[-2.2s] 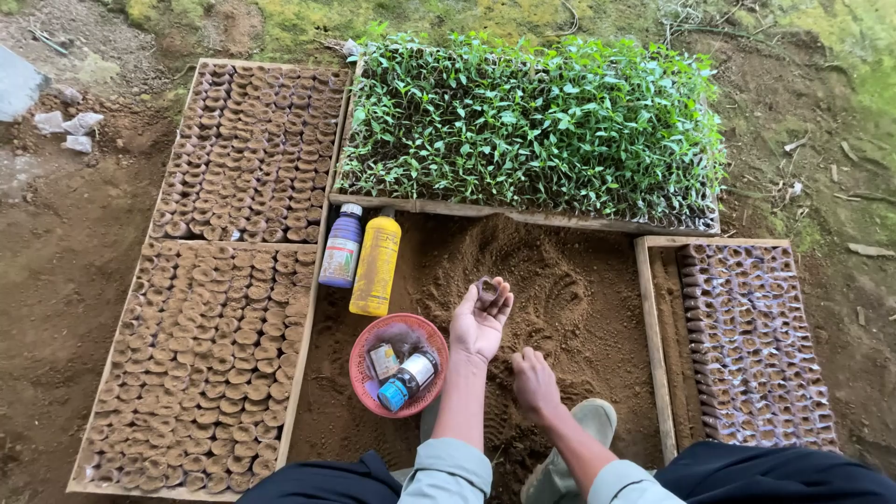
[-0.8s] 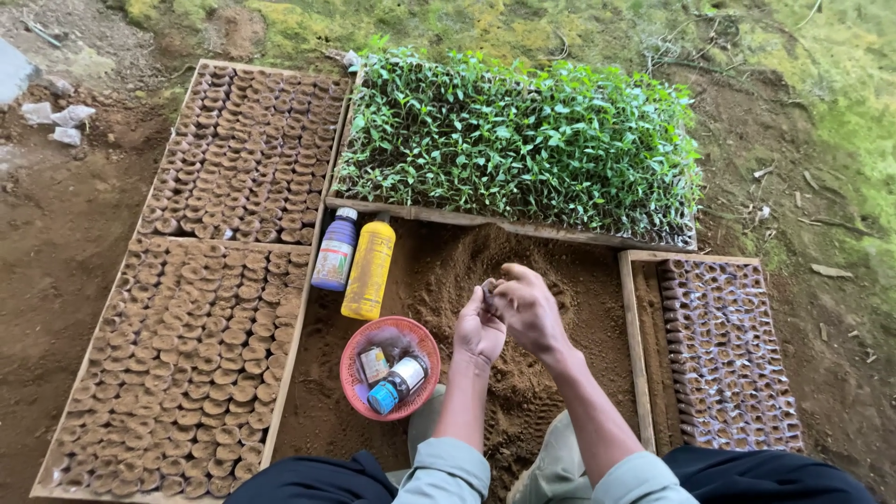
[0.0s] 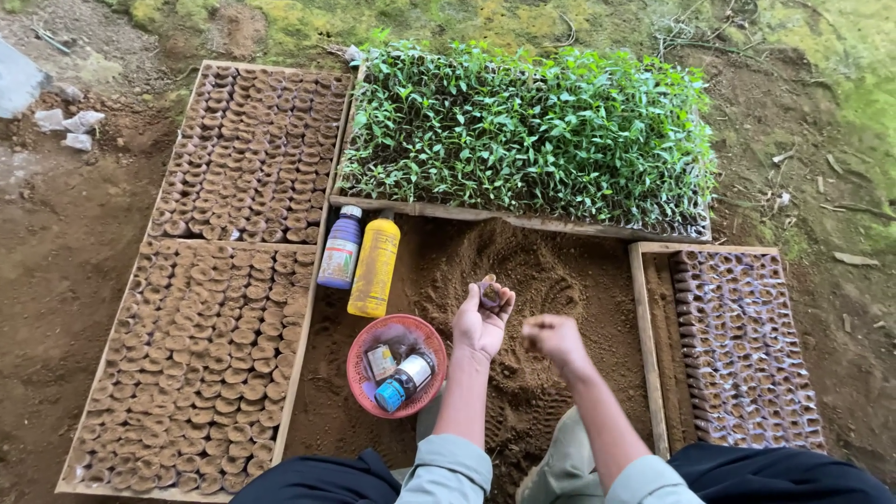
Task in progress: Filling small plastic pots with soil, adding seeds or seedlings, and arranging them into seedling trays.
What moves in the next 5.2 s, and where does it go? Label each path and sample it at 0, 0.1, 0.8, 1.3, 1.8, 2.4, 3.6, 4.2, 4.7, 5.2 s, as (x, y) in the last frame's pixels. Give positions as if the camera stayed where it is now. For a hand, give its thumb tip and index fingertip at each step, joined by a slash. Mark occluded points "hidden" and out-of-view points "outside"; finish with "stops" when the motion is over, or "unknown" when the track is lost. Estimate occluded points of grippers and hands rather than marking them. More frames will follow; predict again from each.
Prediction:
small clear plastic pot: (490, 297) (492, 299) (493, 297) (514, 304) (577, 340) (688, 427) (682, 434) hidden hidden hidden
left hand: (467, 283)/(488, 277) (468, 285)/(489, 279) (470, 285)/(489, 280) (497, 289)/(514, 289) (566, 319)/(573, 327) (646, 397)/(644, 400) (688, 414)/(676, 406) (516, 356)/(509, 344) (457, 355)/(454, 358) (447, 342)/(443, 338)
right hand: (522, 332)/(522, 325) (524, 309)/(523, 300) (504, 288)/(504, 276) (518, 297)/(515, 287) (596, 332)/(586, 330) (698, 430)/(694, 423) (689, 437)/(694, 435) (543, 348)/(539, 338) (469, 329)/(479, 334) (493, 291)/(495, 293)

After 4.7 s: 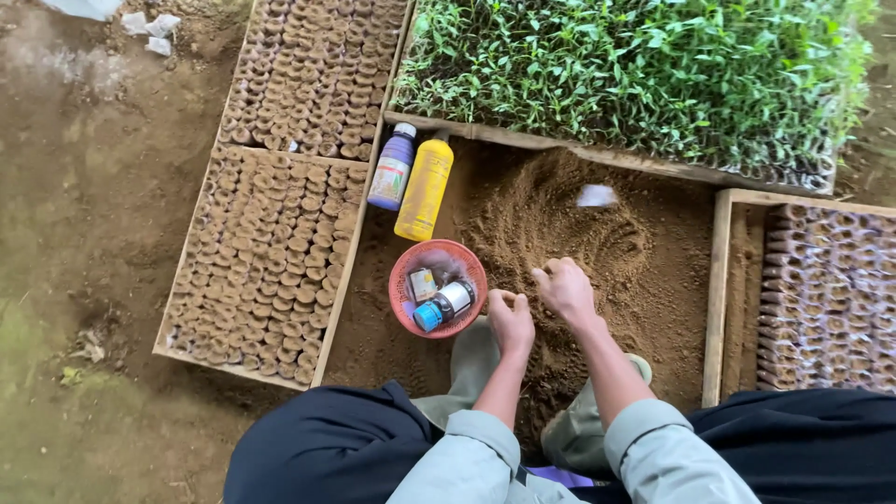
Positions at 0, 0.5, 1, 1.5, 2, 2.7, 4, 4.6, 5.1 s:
small clear plastic pot: (596, 196) (596, 196) (568, 183) (545, 250) (545, 256) (548, 259) (547, 263) (539, 256) (540, 258)
left hand: (519, 297)/(515, 299) (510, 283)/(506, 279) (509, 274)/(506, 271) (534, 260)/(534, 265) (529, 264)/(530, 267) (530, 266)/(529, 266) (528, 263)/(531, 267) (519, 254)/(525, 258) (520, 249)/(527, 252)
right hand: (535, 273)/(544, 279) (567, 237)/(568, 239) (561, 208)/(565, 211) (544, 271)/(543, 269) (554, 263)/(553, 257) (550, 274)/(550, 275) (559, 269)/(557, 267) (564, 295)/(562, 289) (571, 256)/(563, 248)

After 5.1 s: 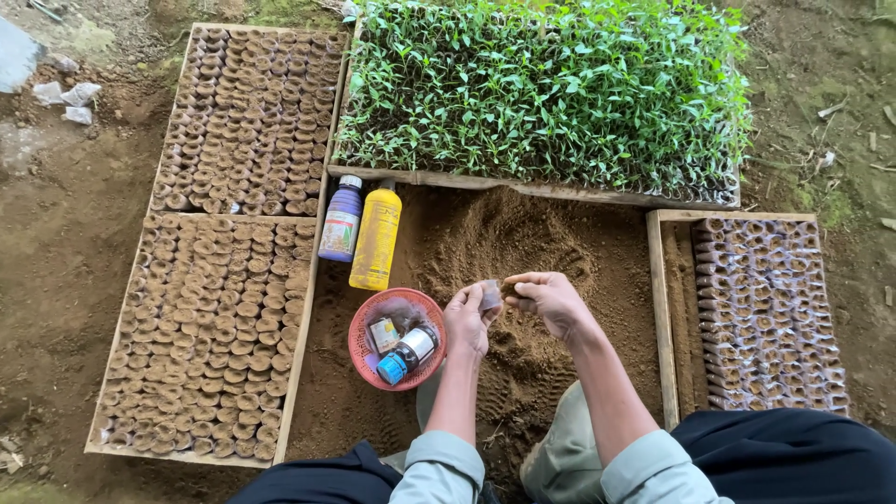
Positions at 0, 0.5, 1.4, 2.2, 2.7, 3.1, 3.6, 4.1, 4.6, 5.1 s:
small clear plastic pot: (489, 295) (487, 293) (483, 287) (488, 287) (492, 288) (493, 294) (512, 309) (517, 295) (519, 294) (528, 294)
left hand: (472, 283)/(479, 284) (471, 280)/(479, 283) (463, 281)/(476, 276) (467, 278)/(481, 275) (471, 281)/(483, 278) (472, 283)/(486, 281) (497, 288)/(512, 290) (500, 284)/(523, 282) (500, 281)/(523, 280) (506, 280)/(529, 278)
right hand: (519, 285)/(511, 278) (516, 289)/(508, 278) (495, 357)/(508, 322) (516, 277)/(509, 268) (509, 288)/(493, 273) (494, 307)/(498, 302) (511, 309)/(516, 304) (519, 371)/(532, 344) (548, 346)/(549, 340) (557, 293)/(550, 284)

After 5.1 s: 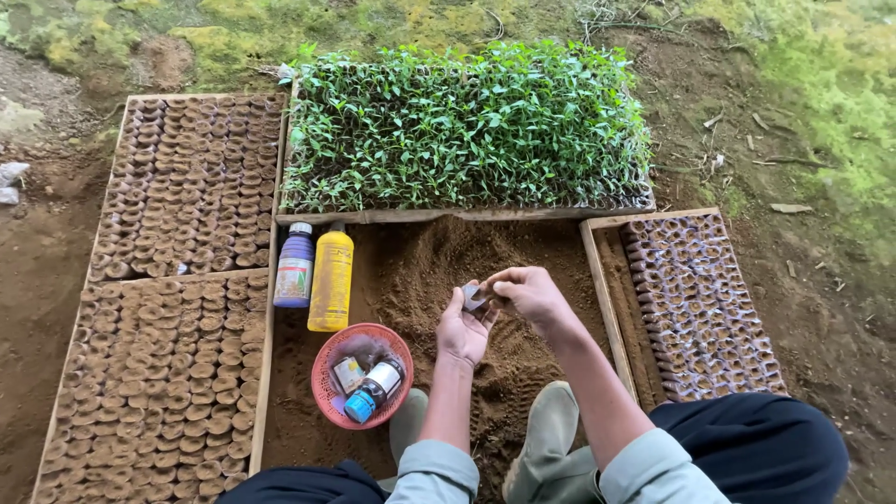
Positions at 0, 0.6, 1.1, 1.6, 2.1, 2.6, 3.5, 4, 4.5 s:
left hand: (453, 286)/(473, 281) (456, 291)/(473, 286) (462, 292)/(477, 289) (475, 288)/(480, 288) (459, 278)/(472, 270) (449, 276)/(460, 268) (448, 280)/(462, 276) (450, 281)/(466, 277) (437, 280)/(458, 277)
right hand: (498, 286)/(491, 281) (476, 310)/(475, 296) (482, 327)/(484, 312) (483, 310)/(485, 302) (486, 331)/(495, 316) (496, 294)/(496, 290) (479, 285)/(463, 279) (476, 286)/(466, 274) (482, 310)/(483, 305)

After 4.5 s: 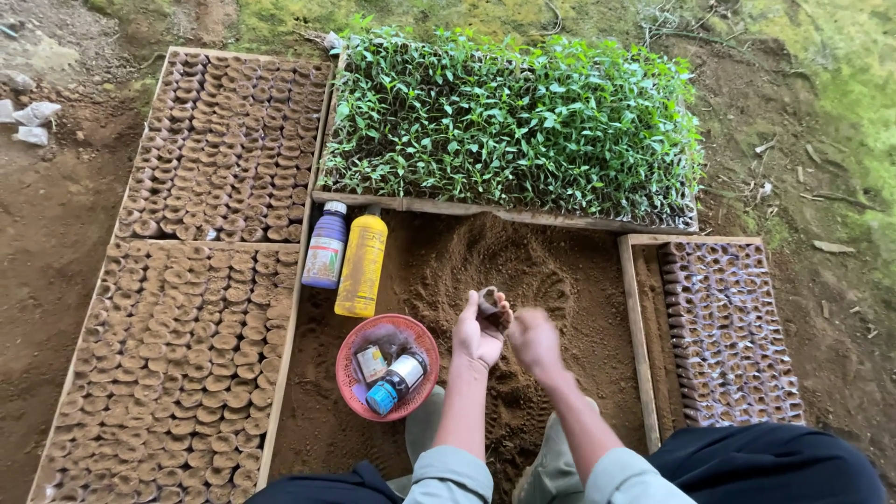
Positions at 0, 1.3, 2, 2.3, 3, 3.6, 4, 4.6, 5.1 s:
right hand: (509, 325)/(510, 319) (503, 291)/(487, 281) (494, 308)/(497, 296) (493, 310)/(498, 306) (493, 322)/(494, 310) (491, 305)/(495, 288) (514, 298)/(513, 289) (501, 362)/(501, 356) (494, 307)/(484, 293)

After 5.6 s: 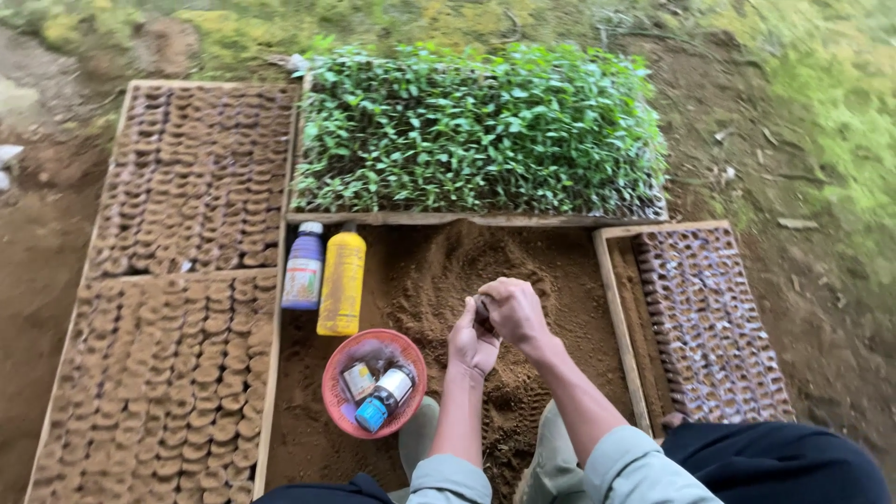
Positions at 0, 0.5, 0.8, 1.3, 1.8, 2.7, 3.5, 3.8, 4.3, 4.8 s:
small clear plastic pot: (483, 308) (538, 338) (621, 369) (655, 403) (662, 410) hidden hidden hidden hidden hidden
left hand: (462, 299)/(479, 306) (526, 322)/(533, 335) (597, 355)/(595, 360) (647, 390)/(638, 391) (663, 390)/(655, 407) (516, 355)/(516, 356) (433, 359)/(433, 362) (422, 375)/(421, 376) (421, 368)/(419, 366) (437, 360)/(434, 356)
right hand: (486, 299)/(476, 296) (549, 328)/(542, 327) (631, 369)/(625, 363) (665, 402)/(661, 399) (679, 414)/(683, 411) (530, 347)/(529, 342) (362, 351)/(362, 352) (344, 369)/(346, 373) (344, 366)/(349, 370) (371, 339)/(371, 338)

